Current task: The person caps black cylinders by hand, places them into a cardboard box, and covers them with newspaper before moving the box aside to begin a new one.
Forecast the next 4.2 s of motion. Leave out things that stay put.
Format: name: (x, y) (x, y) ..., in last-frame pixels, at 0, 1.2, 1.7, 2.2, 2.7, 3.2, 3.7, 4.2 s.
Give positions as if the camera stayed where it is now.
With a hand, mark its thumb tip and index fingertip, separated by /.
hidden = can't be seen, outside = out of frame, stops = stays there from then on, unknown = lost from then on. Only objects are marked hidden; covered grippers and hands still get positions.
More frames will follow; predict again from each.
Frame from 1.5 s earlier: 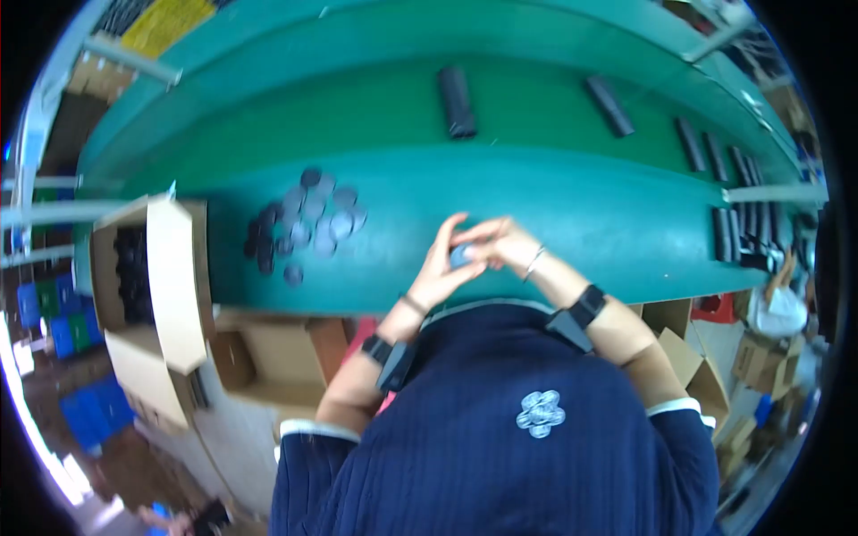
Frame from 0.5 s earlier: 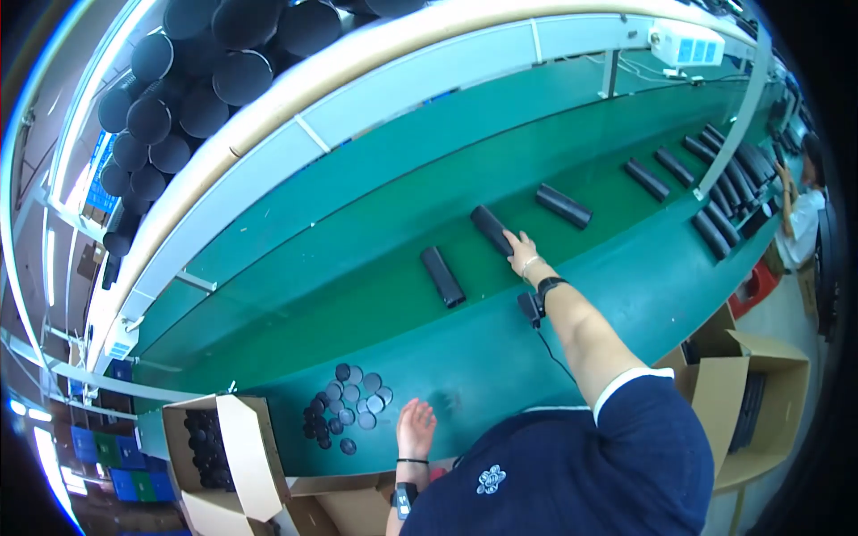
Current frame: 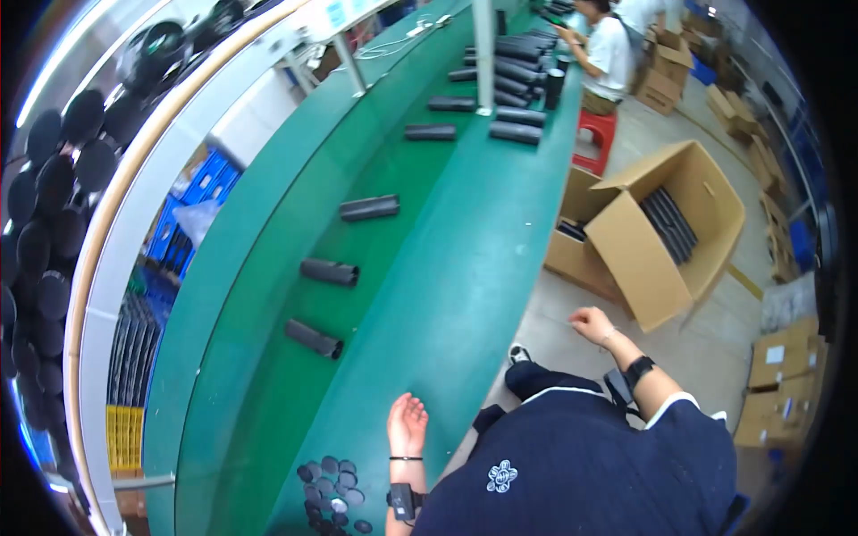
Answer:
black cylinder: hidden (676, 274) (676, 274) (666, 274) (710, 279) (611, 382) (498, 446) (432, 514)
left hand: (404, 400)/(409, 395) (685, 275)/(686, 276) (677, 282)/(674, 281) (675, 302)/(671, 299) (691, 289)/(665, 267) (600, 369)/(560, 357) (473, 443)/(449, 443) (428, 501)/(409, 504)
right hand: (571, 326)/(569, 322) (718, 284)/(712, 276) (679, 274)/(671, 273) (667, 285)/(652, 278) (696, 295)/(672, 255) (605, 377)/(568, 349) (474, 346)/(469, 349) (379, 444)/(371, 443)

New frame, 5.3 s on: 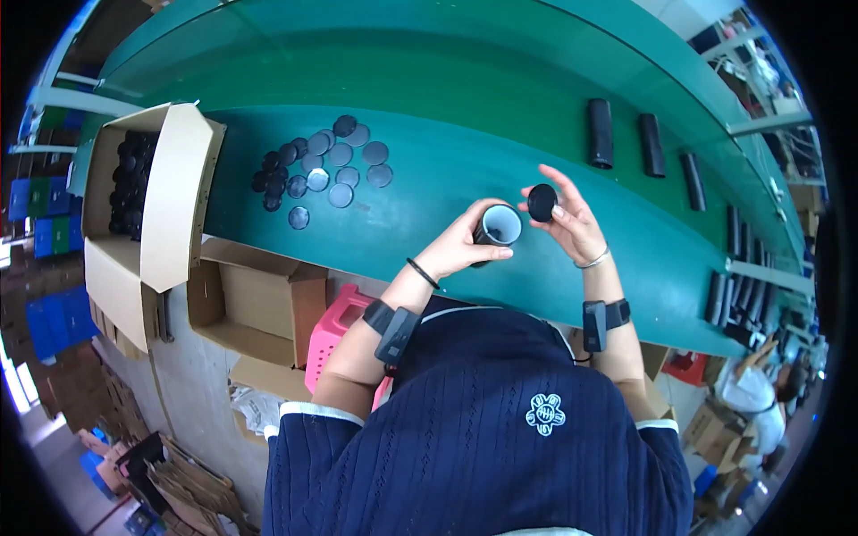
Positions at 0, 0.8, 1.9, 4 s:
black cylinder: (495, 233) (531, 241) (522, 238) (663, 149)
round black cap: (542, 202) (541, 234) (544, 234) hidden
left hand: (510, 255)/(508, 208) (535, 258)/(533, 211) (546, 249)/(541, 217) (445, 178)/(454, 171)
right hand: (555, 208)/(537, 177) (546, 256)/(543, 216) (548, 255)/(545, 222) (542, 173)/(567, 144)

